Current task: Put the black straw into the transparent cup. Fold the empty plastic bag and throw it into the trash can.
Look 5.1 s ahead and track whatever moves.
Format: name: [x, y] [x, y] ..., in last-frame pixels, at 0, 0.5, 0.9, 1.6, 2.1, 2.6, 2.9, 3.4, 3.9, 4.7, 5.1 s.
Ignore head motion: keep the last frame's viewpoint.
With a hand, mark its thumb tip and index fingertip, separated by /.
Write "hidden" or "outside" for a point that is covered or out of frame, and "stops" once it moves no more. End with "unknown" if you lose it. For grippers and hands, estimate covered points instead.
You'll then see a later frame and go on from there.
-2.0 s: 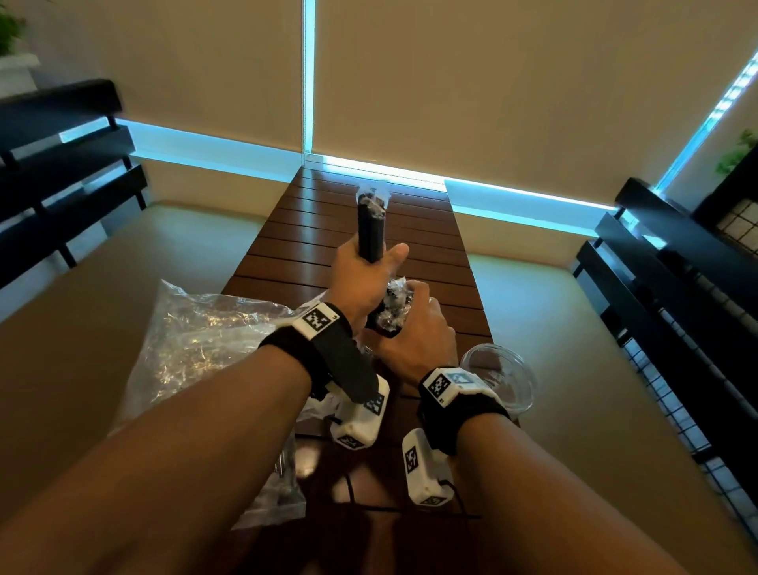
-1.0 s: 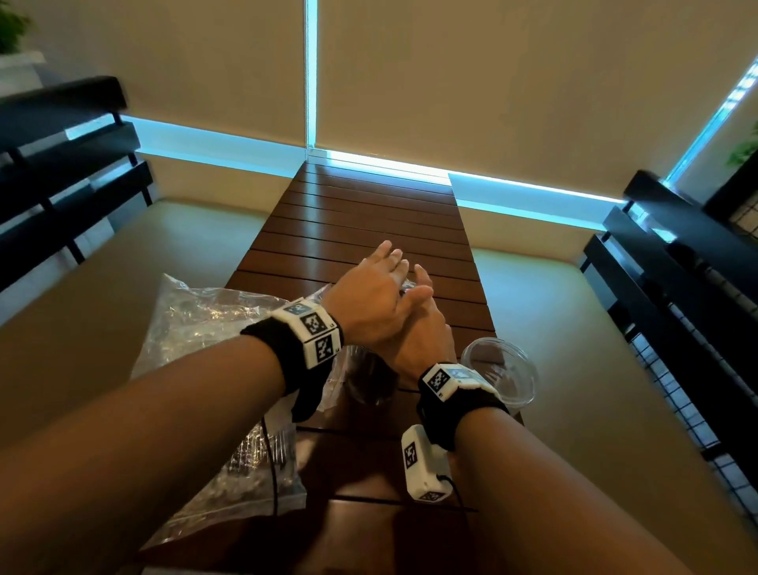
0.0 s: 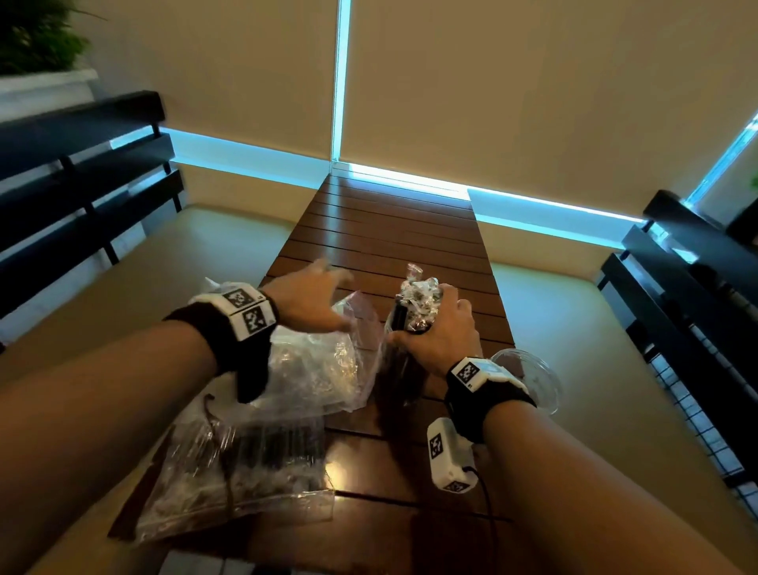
clear cup packed with wrapped black straws: [406, 353] [412, 342] [425, 338] [442, 338] stops
empty clear plastic bag: [306, 356] [295, 338] [324, 319] stops
clear plastic bag of black straws: [243, 451] [243, 451] [243, 451] [233, 418] [83, 392] [156, 306] [279, 415] [327, 423] [349, 435] [350, 438] [327, 434]
left hand: [362, 329]/[353, 273] [294, 350]/[302, 349] [313, 342]/[332, 334] [234, 402]/[202, 413] [101, 324]/[84, 337] [155, 113]/[151, 173] [324, 272]/[306, 297] [343, 317]/[345, 317] [304, 303]/[299, 314] [320, 305]/[304, 315] [350, 293]/[334, 301]
right hand: [388, 334]/[436, 287] [402, 321]/[451, 275] [413, 316]/[463, 273] [257, 468]/[266, 409] [143, 520]/[150, 360] [299, 213]/[287, 228] [310, 277]/[307, 296] [356, 320]/[354, 322] [395, 305]/[412, 302] [334, 331]/[346, 327] [358, 346]/[358, 333]

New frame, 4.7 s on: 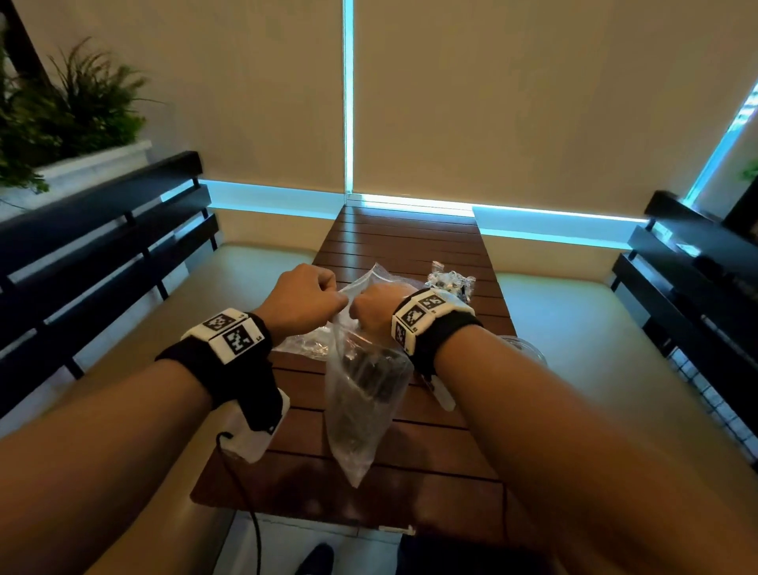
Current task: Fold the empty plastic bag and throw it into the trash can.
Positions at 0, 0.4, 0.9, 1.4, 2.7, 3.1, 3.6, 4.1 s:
clear plastic bag of black straws: [365, 373] [354, 378] [355, 384] [362, 405] [368, 399] stops
bunch of thin black straws: hidden hidden hidden hidden [443, 338] [424, 317] [418, 240] [448, 231]
left hand: [342, 301]/[331, 307] [363, 290]/[350, 294] [374, 360]/[383, 336] [341, 403]/[368, 366] [400, 369]/[376, 347] [396, 314]/[411, 310] [447, 200]/[434, 214] [505, 201]/[471, 215]
right hand: [353, 323]/[363, 322] [374, 338]/[374, 330] unknown

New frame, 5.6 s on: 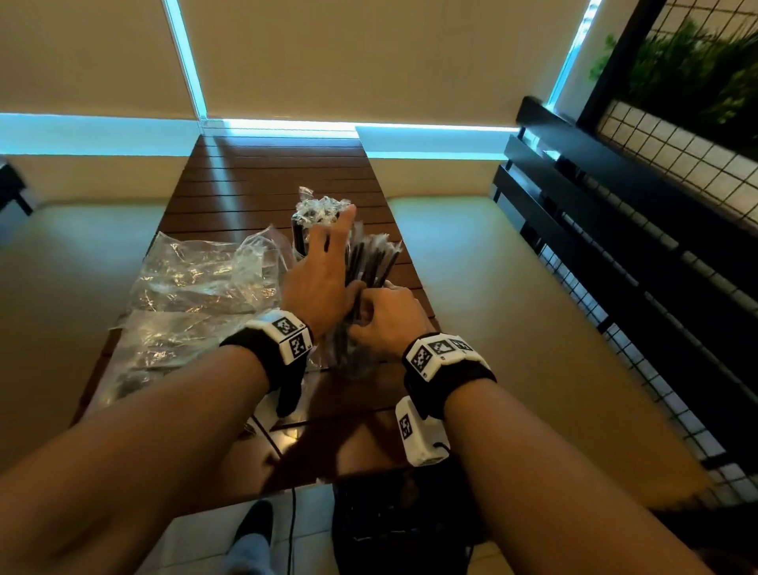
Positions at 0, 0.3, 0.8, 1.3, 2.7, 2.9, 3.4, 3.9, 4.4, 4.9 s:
clear plastic bag of black straws: [184, 356] [184, 356] [184, 356] [230, 375] [193, 380] [190, 380] [185, 381] [191, 380] [211, 369] [184, 368]
bunch of thin black straws: hidden hidden hidden hidden hidden hidden hidden [268, 336] [326, 252] [204, 172]
left hand: [363, 288]/[352, 213] [390, 248]/[400, 206] [379, 237]/[375, 193] [225, 341]/[227, 332] [205, 383]/[223, 333] [229, 410]/[227, 338] [244, 407]/[216, 331] [241, 397]/[202, 325] [246, 394]/[203, 330] [229, 110]/[231, 157]
right hand: [350, 328]/[368, 322] [349, 326]/[366, 317] [357, 323]/[374, 315] [356, 287]/[363, 283] [247, 378]/[253, 368] [254, 380]/[252, 364] [258, 376]/[264, 362] [268, 338]/[278, 332] [350, 246]/[365, 246] [252, 245]/[270, 241]

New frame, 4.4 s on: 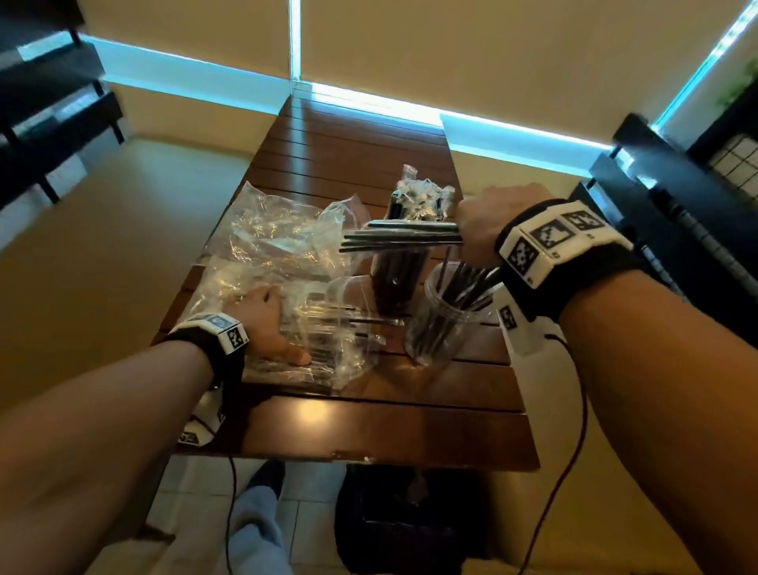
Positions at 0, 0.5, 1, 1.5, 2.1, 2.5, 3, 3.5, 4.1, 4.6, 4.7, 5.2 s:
clear plastic bag of black straws: [290, 326] [315, 324] [315, 324] [315, 324] [315, 324] [315, 324] [321, 324] [287, 325] [273, 330] [281, 328] [281, 327] [291, 322]
bunch of thin black straws: [432, 236] [351, 130] [425, 123] [486, 215] [468, 264] hidden hidden hidden hidden hidden hidden hidden
bunch of thin black straws: hidden hidden hidden hidden hidden hidden hidden hidden hidden hidden [324, 306] [422, 230]
left hand: [313, 357]/[278, 286] [402, 70]/[390, 119] [488, 121]/[453, 142] [516, 197]/[525, 179] [499, 254]/[494, 244] [459, 282]/[444, 264] [372, 277]/[370, 268] [283, 329]/[285, 284] [278, 344]/[286, 289] [276, 340]/[282, 284] [277, 339]/[281, 284] [280, 326]/[272, 322]
right hand: [459, 236]/[475, 239] [369, 214]/[384, 213] [396, 266]/[396, 245] [491, 84]/[477, 135] [485, 178]/[473, 201] [452, 232]/[448, 233] [391, 237]/[388, 236] [346, 328]/[344, 330] [306, 345]/[310, 341] [312, 329]/[308, 316] [322, 323]/[322, 308] [401, 226]/[407, 231]

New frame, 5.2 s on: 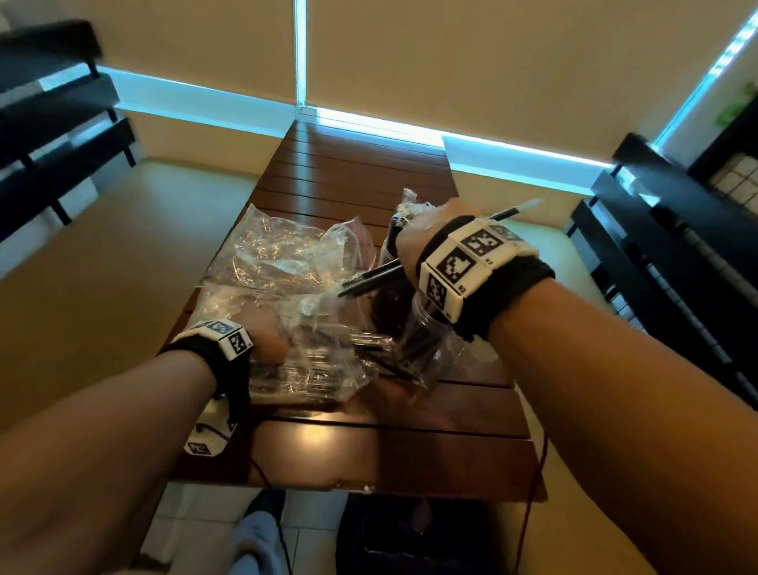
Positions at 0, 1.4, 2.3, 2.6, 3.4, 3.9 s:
clear plastic bag of black straws: [290, 346] [314, 340] [314, 340] [314, 340] [315, 347] [270, 347]
bunch of thin black straws: [420, 255] [412, 93] [450, 289] [449, 301] hidden hidden
left hand: [280, 349]/[272, 345] [483, 78]/[447, 97] [472, 272]/[460, 285] [463, 279]/[449, 276] [336, 307]/[340, 284] [262, 351]/[275, 308]
right hand: [400, 251]/[406, 256] [375, 244]/[383, 234] [464, 264]/[488, 221] [449, 219]/[442, 212] [376, 291]/[368, 282] [340, 353]/[338, 331]

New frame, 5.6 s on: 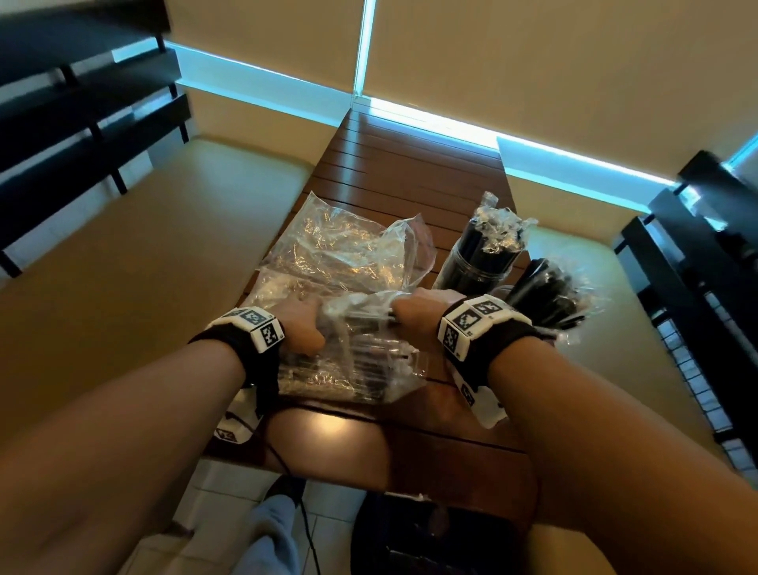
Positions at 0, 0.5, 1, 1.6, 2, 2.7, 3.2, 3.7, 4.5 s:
bunch of thin black straws: [391, 314] [545, 209] [444, 99] outside [489, 126] [494, 211] [522, 183] [591, 212] [592, 197]
left hand: [312, 342]/[320, 297] [341, 317]/[335, 290] [525, 50]/[497, 99] outside [560, 128]/[527, 152] [515, 225]/[485, 233] [568, 190]/[530, 211] [693, 160]/[599, 214] [687, 124]/[609, 175]
right hand: [382, 328]/[398, 327] [521, 211]/[526, 207] [449, 186]/[468, 148] [448, 260]/[465, 276] [430, 274]/[426, 244] [567, 71]/[517, 62] [661, 136]/[605, 148] [506, 310]/[587, 254] [512, 309]/[566, 265]

